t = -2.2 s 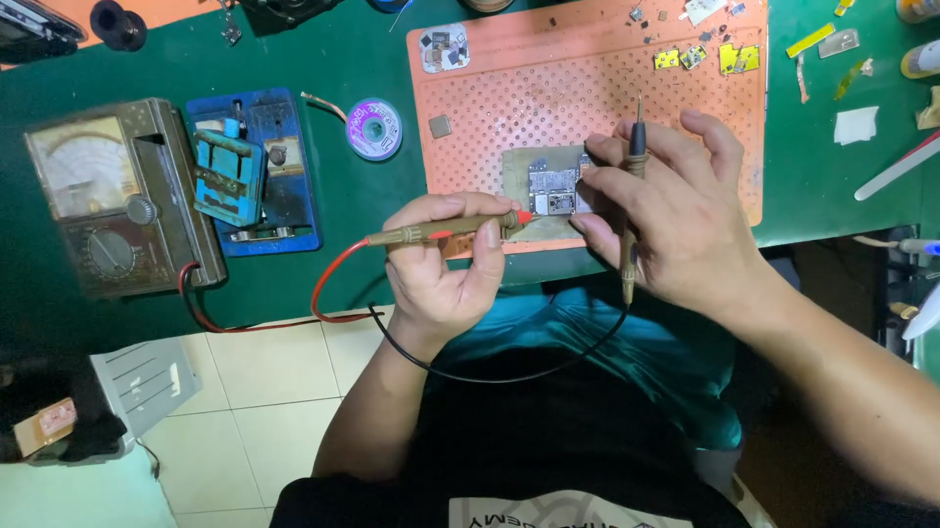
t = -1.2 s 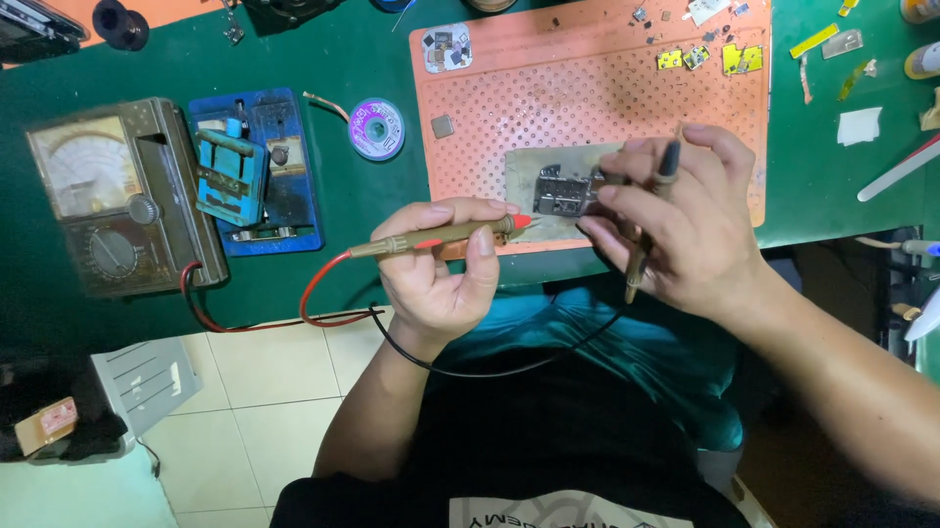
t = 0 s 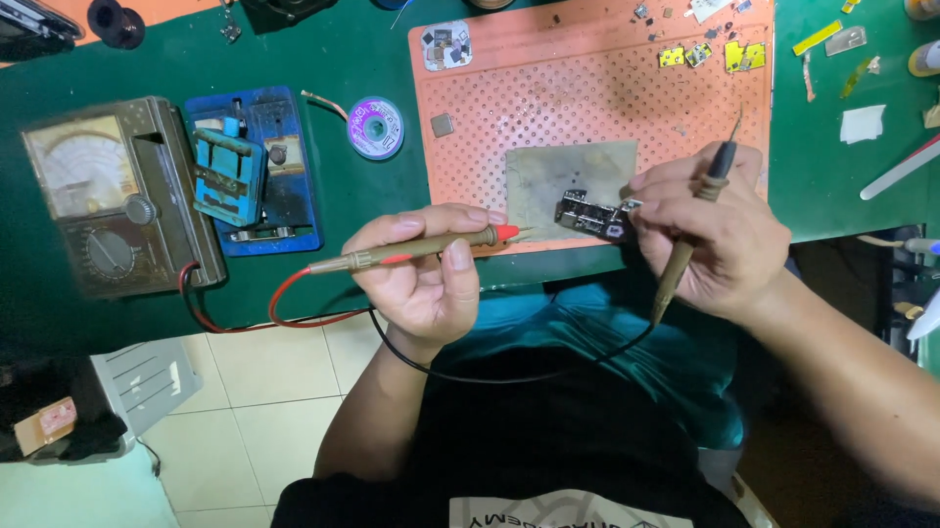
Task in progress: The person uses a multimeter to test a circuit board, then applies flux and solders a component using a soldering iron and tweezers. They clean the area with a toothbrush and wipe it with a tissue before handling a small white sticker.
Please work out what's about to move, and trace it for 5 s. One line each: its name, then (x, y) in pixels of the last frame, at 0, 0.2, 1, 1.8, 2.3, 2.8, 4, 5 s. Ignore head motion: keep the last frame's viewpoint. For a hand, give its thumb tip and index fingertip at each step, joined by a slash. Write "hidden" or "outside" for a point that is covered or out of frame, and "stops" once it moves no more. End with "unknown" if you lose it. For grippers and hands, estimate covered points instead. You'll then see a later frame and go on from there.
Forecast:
red multimeter probe: (419, 248) (422, 247) (407, 291) (359, 431) hidden hidden hidden hidden
black multimeter probe: (690, 235) (670, 206) (702, 260) (368, 438) hidden hidden hidden hidden
small phone circuit board: (595, 217) (584, 197) (592, 206) (596, 237) (596, 237) (596, 237) (577, 157) (564, 156)
left hand: (457, 244)/(415, 228) (459, 244)/(419, 227) (478, 264)/(446, 255) (389, 431)/(391, 425) (360, 417)/(325, 394) (490, 388)/(499, 373) (538, 197)/(555, 127) (525, 191)/(530, 133)
right hand: (636, 223)/(647, 213) (616, 203)/(622, 187) (666, 236)/(676, 170) (562, 409)/(561, 375) (628, 405)/(630, 366) (618, 263)/(622, 224) (693, 155)/(705, 144) (681, 121)/(697, 117)

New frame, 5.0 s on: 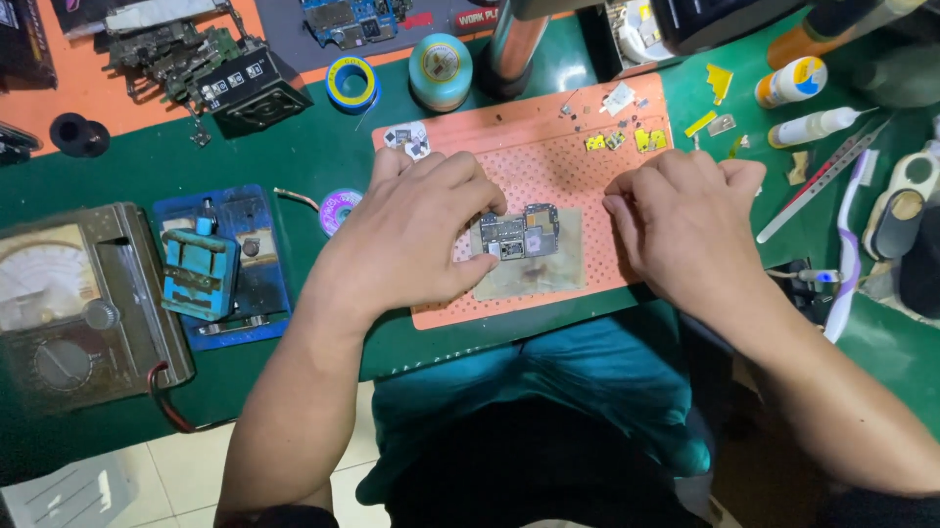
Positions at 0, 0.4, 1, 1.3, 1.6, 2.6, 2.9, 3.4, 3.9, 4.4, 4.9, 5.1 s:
small phone circuit board: (520, 233) (520, 232) (519, 231) (522, 234) (525, 234) (526, 234) (525, 237) (511, 226) (482, 216) (465, 208) (482, 227) (457, 197)
left hand: (490, 265)/(489, 216) (495, 263)/(495, 217) (494, 263)/(499, 210) (494, 261)/(505, 210) (495, 265)/(512, 210) (498, 270)/(508, 219) (498, 272)/(505, 221) (490, 260)/(479, 211) (451, 241)/(446, 227) (436, 220)/(433, 211) (506, 242)/(499, 225) (531, 281)/(529, 245)
right hand: (610, 196)/(621, 192) (605, 190)/(625, 195) (625, 190)/(627, 189) (617, 195)/(626, 192) (603, 194)/(609, 195) (612, 202)/(632, 214) (616, 203)/(633, 214) (613, 223)/(628, 215) (610, 223)/(615, 221) (605, 220)/(617, 221) (611, 222)/(633, 224) (600, 256)/(602, 252)

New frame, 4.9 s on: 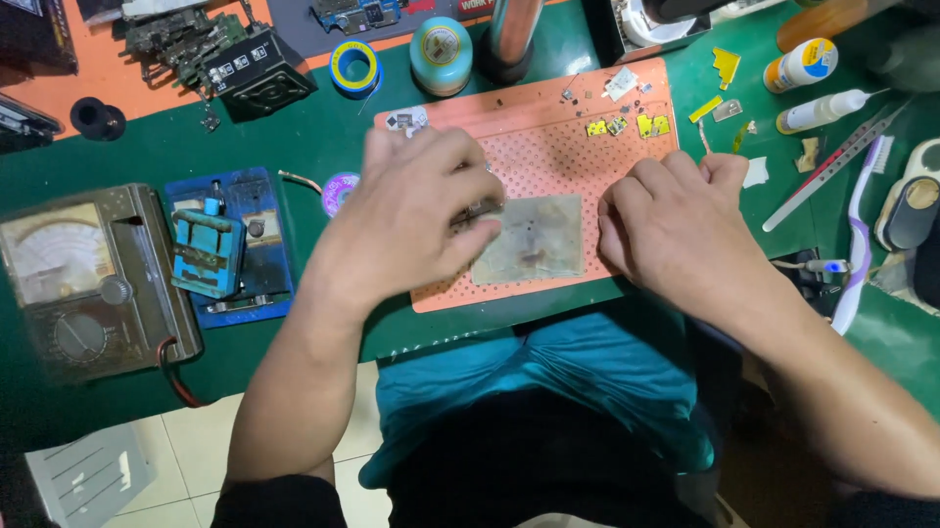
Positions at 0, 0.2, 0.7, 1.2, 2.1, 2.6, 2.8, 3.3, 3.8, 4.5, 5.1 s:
small phone circuit board: (476, 213) (452, 183) stops
small white needle-tip flux bottle: (821, 111) (821, 111) (821, 111) (821, 111) (825, 112) (733, 210) (639, 249) (600, 257) stops
left hand: (497, 226)/(491, 209) (522, 266)/(520, 229) (546, 340)/(539, 257) (456, 236)/(438, 166) (556, 226)/(533, 242) (536, 222)/(524, 233) (532, 243)/(524, 222) (519, 255)/(506, 213) (523, 265)/(510, 209) stops
right hand: (605, 209)/(627, 211) (591, 241)/(593, 237) (570, 268)/(576, 251) (551, 243)/(550, 238) (798, 145)/(870, 109) (721, 224)/(724, 180) (640, 263)/(630, 231) (594, 270)/(592, 234) stops

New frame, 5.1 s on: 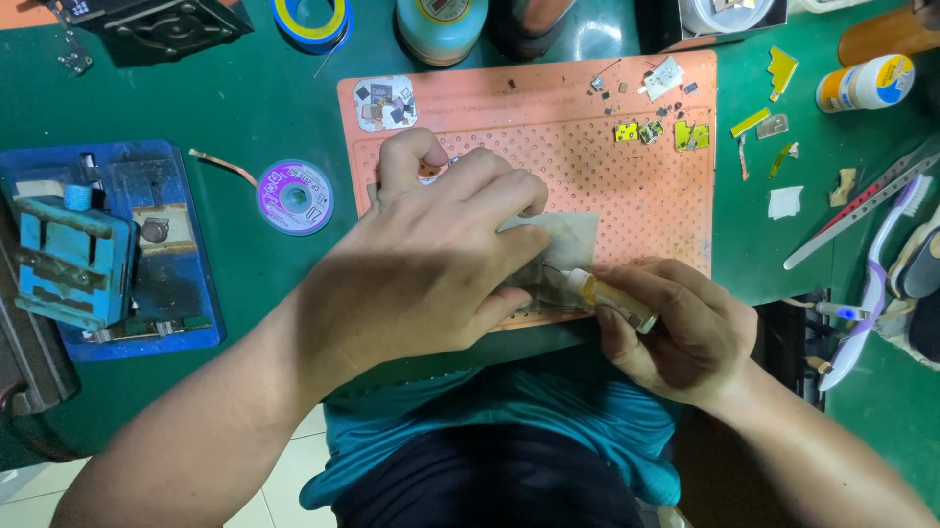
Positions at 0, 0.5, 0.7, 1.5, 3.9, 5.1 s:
small white needle-tip flux bottle: (611, 299) outside (938, 149) (841, 143) stops
red and silver tweezers: (861, 204) (861, 204) (861, 204) (889, 213) (478, 380) (472, 374)
soldering iron with green grip: hidden hidden hidden hidden (848, 385) (693, 344)
left hand: (521, 300)/(517, 241) (526, 300)/(519, 256) (565, 262)/(529, 266) (587, 257)/(488, 283) (509, 372)/(475, 386) (501, 362)/(480, 375)
right hand: (605, 314)/(607, 271) outside (911, 152)/outside (921, 222)/(898, 174) (833, 383)/(835, 331) (656, 352)/(653, 324)

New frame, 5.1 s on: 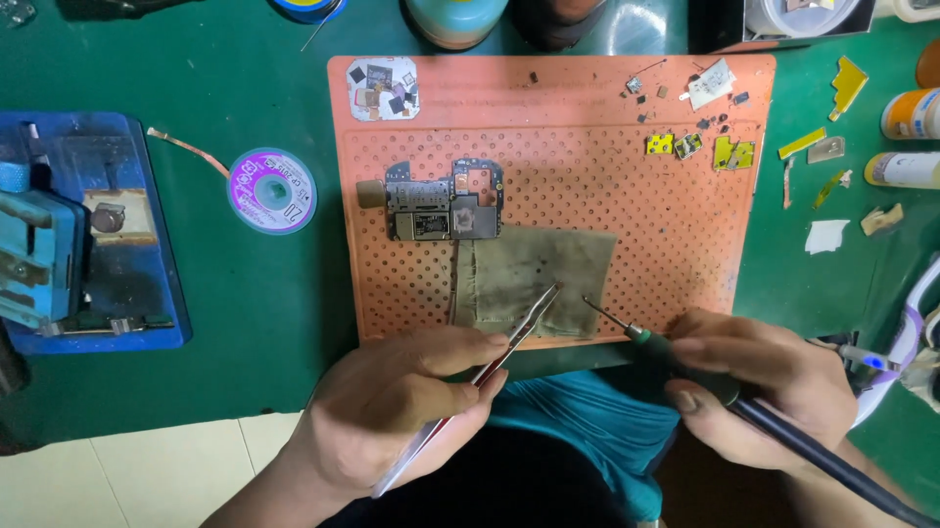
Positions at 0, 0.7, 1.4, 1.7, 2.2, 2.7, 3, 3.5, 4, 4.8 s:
soldering iron with green grip: (720, 387) (698, 385) stops
left hand: (503, 382)/(479, 396) (505, 381)/(463, 385) stops
right hand: (676, 390)/(677, 359) (650, 385)/(653, 366) (650, 382)/(652, 360) stops

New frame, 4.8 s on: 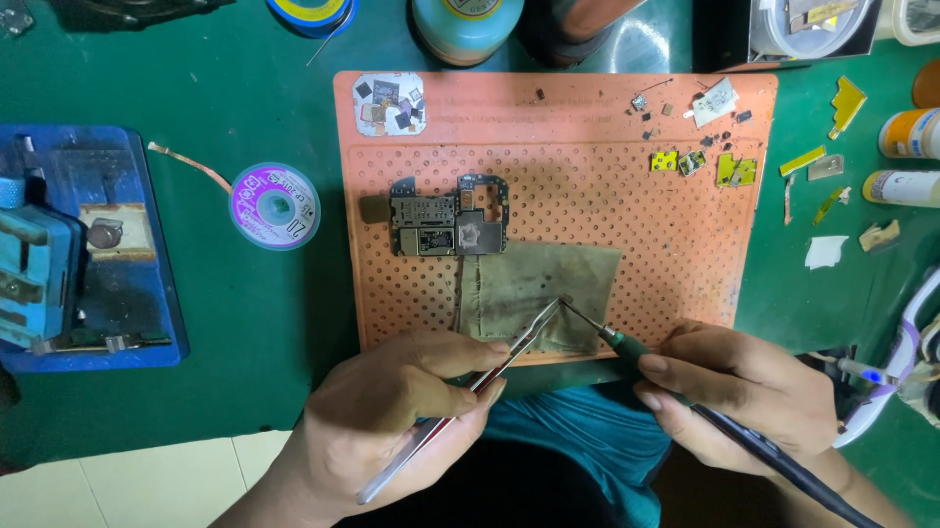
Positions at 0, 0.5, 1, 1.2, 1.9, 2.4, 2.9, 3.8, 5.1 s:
soldering iron with green grip: (695, 402) (694, 401) (698, 397) (702, 397) (703, 399) (716, 392) (715, 392) (711, 387) (708, 404)
right hand: (646, 395)/(654, 368) (647, 394)/(653, 365) (647, 391)/(654, 364) (654, 393)/(659, 362) (655, 394)/(662, 368) (669, 380)/(675, 356) (668, 381)/(674, 356) (665, 378)/(672, 361) (670, 389)/(668, 364)

